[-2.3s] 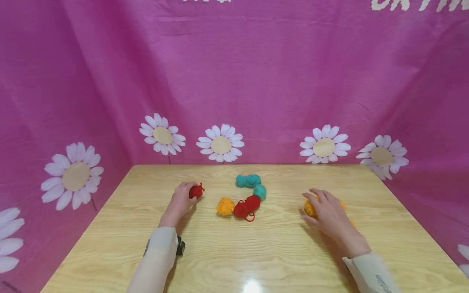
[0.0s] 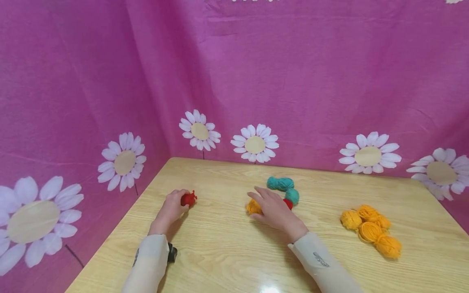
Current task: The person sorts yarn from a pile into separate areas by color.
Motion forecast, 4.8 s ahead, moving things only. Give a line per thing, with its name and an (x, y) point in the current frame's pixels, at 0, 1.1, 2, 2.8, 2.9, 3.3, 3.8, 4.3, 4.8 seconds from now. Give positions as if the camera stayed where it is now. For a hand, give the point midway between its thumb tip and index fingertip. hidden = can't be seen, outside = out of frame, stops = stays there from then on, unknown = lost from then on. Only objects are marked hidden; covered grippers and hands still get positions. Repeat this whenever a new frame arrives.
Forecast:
yellow yarn ball: (254, 208) (252, 211) (252, 215) (256, 228) (258, 229) (268, 230) (284, 228) (300, 228) (318, 229)
left hand: (195, 198) (195, 195) (202, 187) (210, 186) (211, 186) (215, 186) (222, 186) (231, 186) (237, 187)
right hand: (252, 202) (251, 210) (251, 214) (255, 226) (257, 227) (267, 229) (280, 229) (296, 228) (313, 228)

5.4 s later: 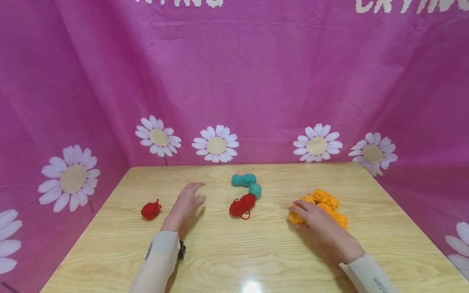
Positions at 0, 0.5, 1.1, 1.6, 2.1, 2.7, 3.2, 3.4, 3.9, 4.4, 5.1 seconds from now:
yellow yarn ball: (297, 215) (307, 217) (314, 219) stops
oblong red yarn skein: (243, 205) (243, 205) (243, 205) (243, 205) (243, 205) (244, 204) (244, 203) (240, 202) (229, 200) (219, 198) (202, 201)
left hand: (210, 188) (215, 188) (221, 188) (228, 188) (238, 191) (250, 199) (249, 199) (246, 198) (235, 195) (226, 193) (209, 195)
right hand: (292, 215) (301, 215) (309, 217) (307, 218) (302, 215) (293, 212) (288, 211) (285, 210) (279, 208) (272, 205) (260, 197)

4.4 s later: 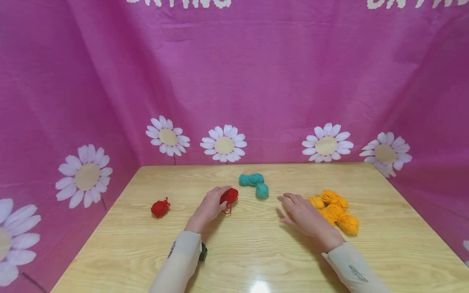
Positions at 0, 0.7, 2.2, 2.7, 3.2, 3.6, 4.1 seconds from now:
oblong red yarn skein: (226, 198) (210, 200) (181, 207) (178, 209) stops
round teal yarn ball: (262, 191) (262, 191) (262, 191) (261, 193) (262, 194) (263, 198) (264, 206)
left hand: (233, 192) (216, 194) (188, 202) (186, 204) (187, 201) (188, 198) (192, 193)
right hand: (279, 205) (268, 197) (255, 191) (257, 192) (259, 193) (259, 196) (260, 204)

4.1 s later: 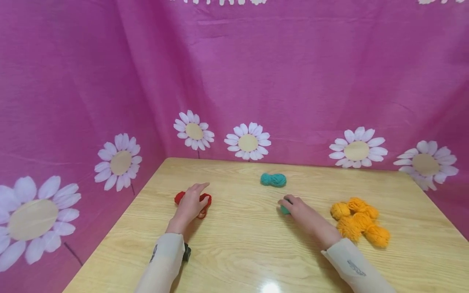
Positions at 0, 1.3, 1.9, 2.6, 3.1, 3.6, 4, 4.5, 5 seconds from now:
round teal yarn ball: (286, 208) (290, 230) stops
oblong teal yarn skein: (273, 180) (273, 180) (273, 180) (273, 180) (273, 180) (276, 181) (273, 182) (262, 181) (253, 184)
left hand: (214, 188) (238, 183) (251, 181) (264, 179) (279, 178) (277, 178) (274, 178) (263, 177) (253, 182)
right hand: (282, 205) (286, 228) (285, 230) (285, 233) stops

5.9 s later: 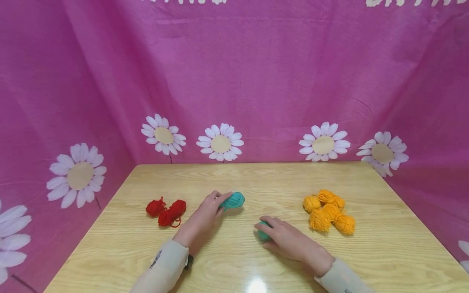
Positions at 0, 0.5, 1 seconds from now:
oblong teal yarn skein: (232, 201) (236, 211) (241, 221)
left hand: (232, 198) (238, 207) (244, 217)

